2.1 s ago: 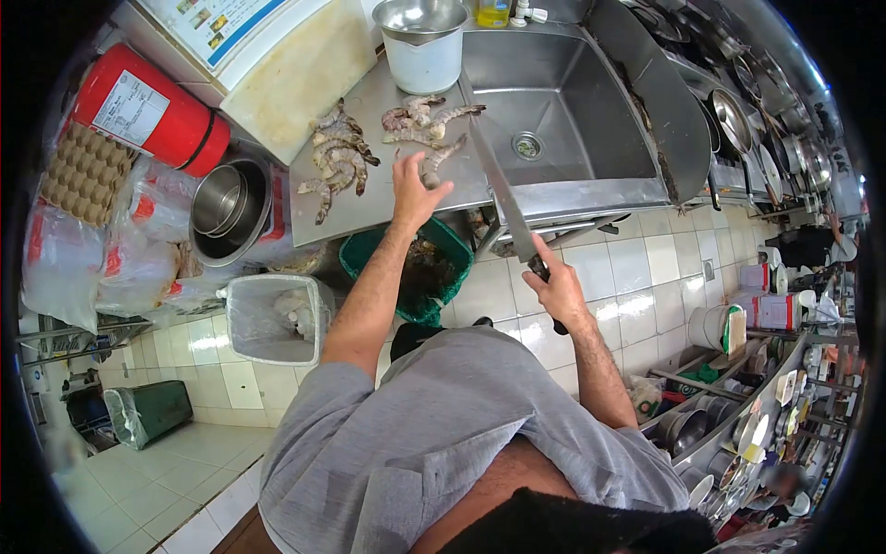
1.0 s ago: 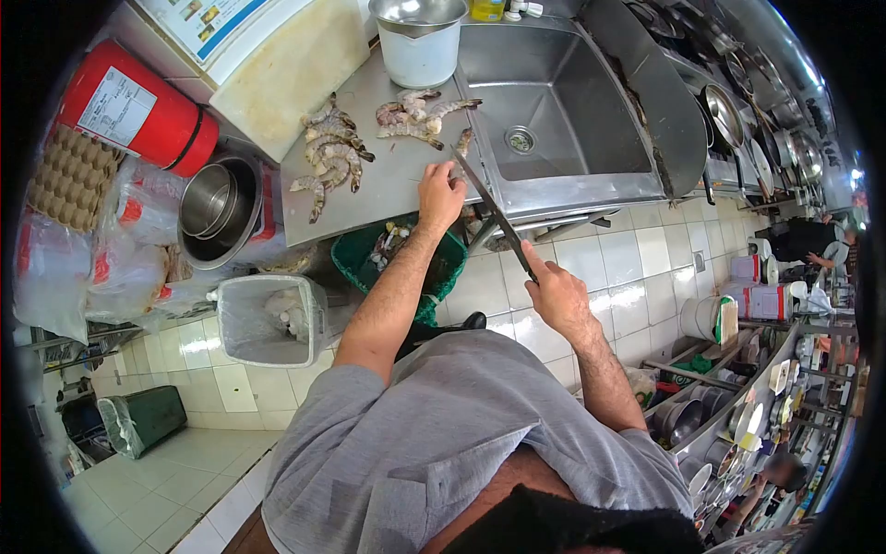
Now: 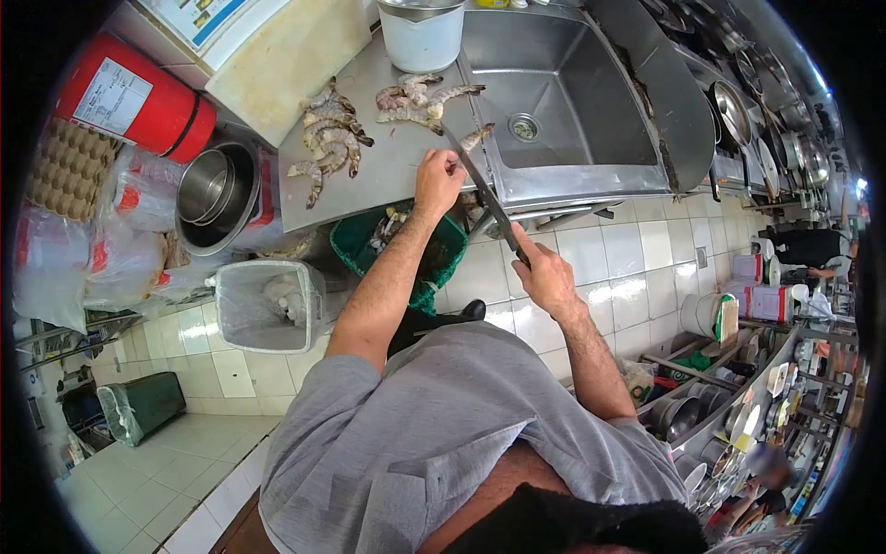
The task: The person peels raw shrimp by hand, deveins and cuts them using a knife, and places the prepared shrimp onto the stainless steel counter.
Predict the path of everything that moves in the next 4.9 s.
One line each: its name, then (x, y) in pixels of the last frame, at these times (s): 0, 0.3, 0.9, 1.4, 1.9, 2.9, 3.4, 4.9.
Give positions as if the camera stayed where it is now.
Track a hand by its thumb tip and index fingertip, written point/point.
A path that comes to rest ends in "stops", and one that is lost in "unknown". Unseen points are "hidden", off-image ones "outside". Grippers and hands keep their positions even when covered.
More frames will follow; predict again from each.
large black-handled knife: (494, 208) (525, 201) (549, 191) (529, 192) (519, 188) (528, 179) (505, 192) (545, 226)
raw tail-on shrimp: (465, 145) (455, 140) (437, 129) stops
raw tail-on shrimp: (314, 177) (314, 177) (314, 177) (314, 177) (314, 177) (314, 177) (313, 173) (389, 142)
left hand: (460, 169)/(455, 159) (448, 149)/(447, 137) (280, 462)/(363, 445) (206, 426)/(313, 425) (281, 422)/(342, 393) (327, 302)/(332, 288) (329, 169)/(311, 164) (363, 226)/(358, 204)
right hand: (518, 266)/(517, 223) (535, 268)/(546, 226) (549, 256)/(567, 218) (533, 256)/(547, 216) (525, 250)/(539, 212) (524, 226)/(543, 195) (514, 254)/(525, 209) (549, 282)/(563, 243)

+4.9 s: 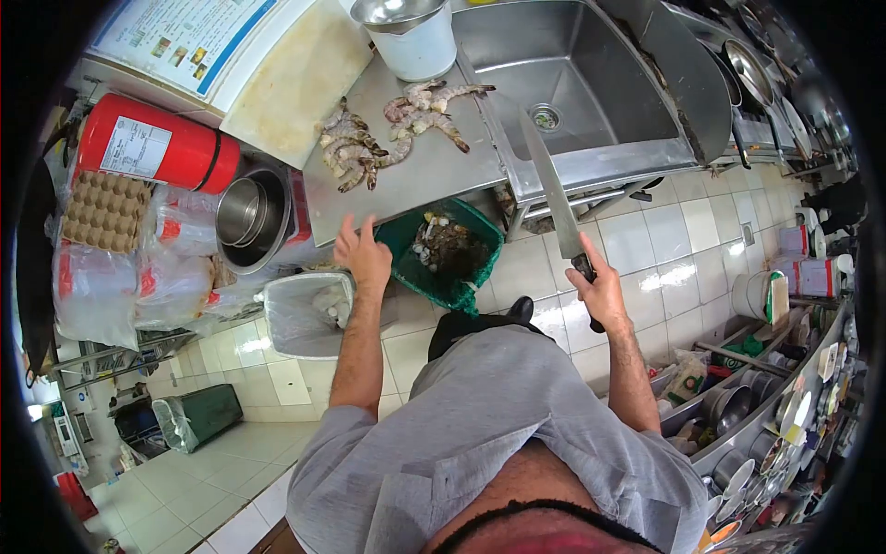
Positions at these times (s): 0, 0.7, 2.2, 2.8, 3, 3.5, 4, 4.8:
large black-handled knife: (561, 215) (490, 228) (489, 249) (498, 263) (504, 263) (488, 207) (485, 198) (475, 196)
raw tail-on shrimp: (399, 152) (420, 171) (419, 174) (420, 174) (421, 174) (430, 168) stops
left hand: (386, 234)/(378, 214) (418, 180)/(415, 164) (423, 185)/(410, 167) (422, 186)/(408, 166) (426, 182)/(412, 164) (428, 181)/(426, 169) (432, 174)/(425, 163) (434, 175)/(431, 164)
right hand: (571, 272)/(582, 231) (508, 270)/(507, 229) (515, 299)/(510, 258) (532, 314)/(523, 273) (547, 309)/(534, 270) (529, 262)/(516, 222) (537, 261)/(520, 222) (529, 255)/(509, 215)

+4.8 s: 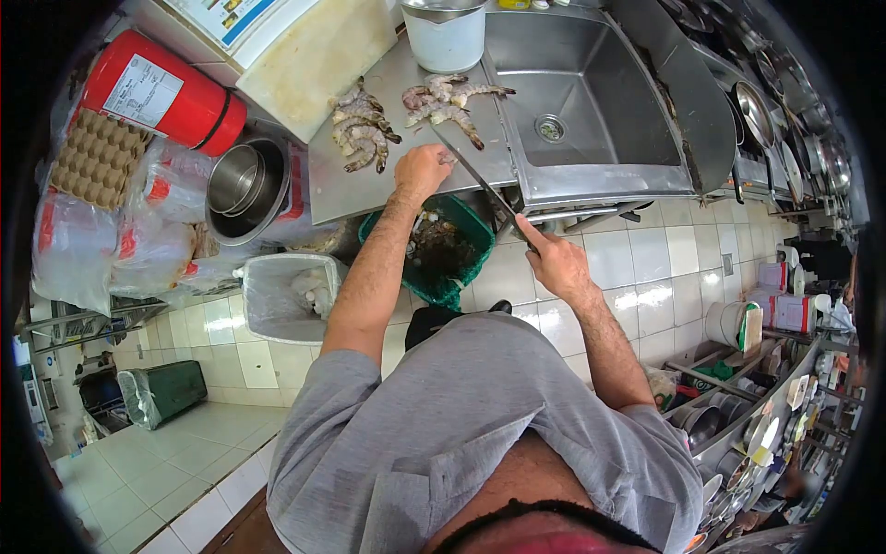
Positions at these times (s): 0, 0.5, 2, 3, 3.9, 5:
large black-handled knife: (490, 193) (499, 204) (483, 197) (485, 203) (476, 194) (479, 207)
left hand: (447, 167)/(446, 156) (448, 167)/(445, 158) (446, 173)/(439, 158) (444, 173)/(439, 162) (443, 172)/(435, 162) (437, 177)/(431, 172)
right hand: (534, 257)/(521, 216) (542, 271)/(528, 232) (516, 251)/(505, 210) (511, 252)/(504, 210) (512, 257)/(503, 215) (513, 261)/(503, 221)

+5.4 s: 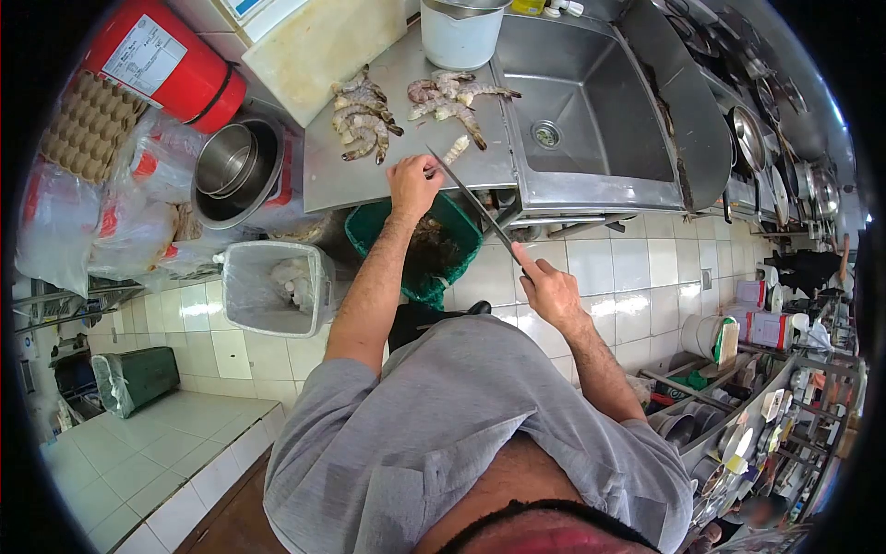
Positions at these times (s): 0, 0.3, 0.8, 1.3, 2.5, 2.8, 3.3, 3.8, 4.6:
large black-handled knife: (487, 217) (486, 206) (492, 211) (501, 216) (501, 209) (497, 209) (497, 206) (493, 205) (509, 202)
raw tail-on shrimp: (447, 158) (447, 160) (451, 166) (452, 162) (427, 144) (447, 143) (451, 148) (451, 150) (457, 130)
left hand: (439, 172)/(434, 167) (432, 166)/(431, 160) (434, 171)/(432, 163) (450, 171)/(448, 157) (440, 165)/(415, 140) (453, 169)/(442, 151) (448, 167)/(442, 154) (447, 170)/(442, 161) (458, 161)/(453, 144)
right hand: (524, 281)/(514, 243) (520, 268)/(514, 230) (539, 272)/(524, 232) (536, 281)/(529, 238) (523, 268)/(529, 223) (516, 265)/(519, 221) (532, 270)/(524, 227) (528, 272)/(521, 229) (527, 269)/(532, 226)

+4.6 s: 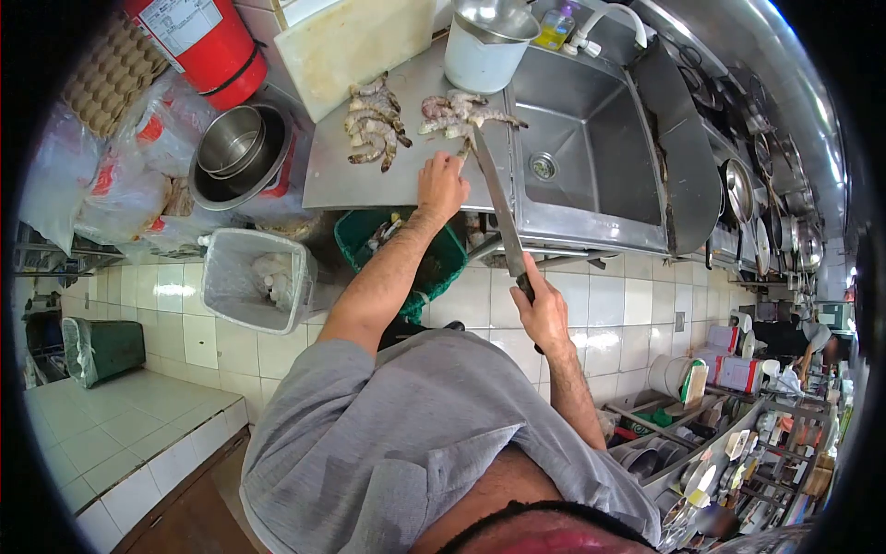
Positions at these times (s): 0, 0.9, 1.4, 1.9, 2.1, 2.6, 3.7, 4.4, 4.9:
large black-handled knife: (507, 227) (498, 247) (496, 247) (488, 240) (486, 239) (478, 261) (502, 283) (499, 232) (505, 232)
raw tail-on shrimp: (462, 151) (420, 95) stops
raw tail-on shrimp: (388, 137) (426, 168) (448, 166) (440, 169) (439, 170) (441, 170) (434, 170) (450, 176) (456, 175)
left hand: (461, 181)/(459, 164) (425, 175)/(431, 160) (446, 174)/(447, 159) (431, 175)/(440, 161) (433, 175)/(440, 161) (442, 175)/(436, 161) (440, 176)/(424, 164) (448, 185)/(446, 173) (453, 185)/(452, 173)
right hand: (515, 293)/(525, 252) (510, 304)/(521, 266) (500, 292)/(509, 258) (493, 277)/(497, 243) (491, 280)/(496, 245) (485, 312)/(492, 275) (517, 333)/(519, 295) (522, 295)/(520, 259) (531, 299)/(527, 262)

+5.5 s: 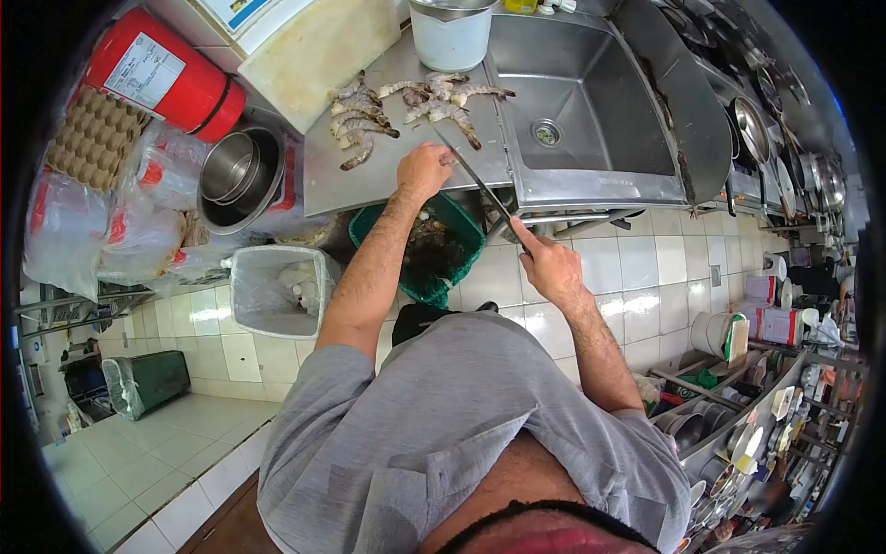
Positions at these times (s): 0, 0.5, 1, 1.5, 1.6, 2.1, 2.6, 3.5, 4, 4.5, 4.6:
large black-handled knife: (489, 193) (497, 197) (489, 201) (486, 196) (492, 204) (493, 209) (485, 199) (482, 201) (479, 203) (478, 205) (485, 212)
right hand: (527, 257)/(515, 219) (525, 260)/(523, 216) (526, 271)/(515, 231) (517, 255)/(508, 212) (515, 258)/(514, 215) (531, 273)/(517, 235) (513, 262)/(510, 219) (510, 260)/(506, 218) (514, 264)/(504, 226) (519, 269)/(508, 231) (523, 276)/(512, 238)

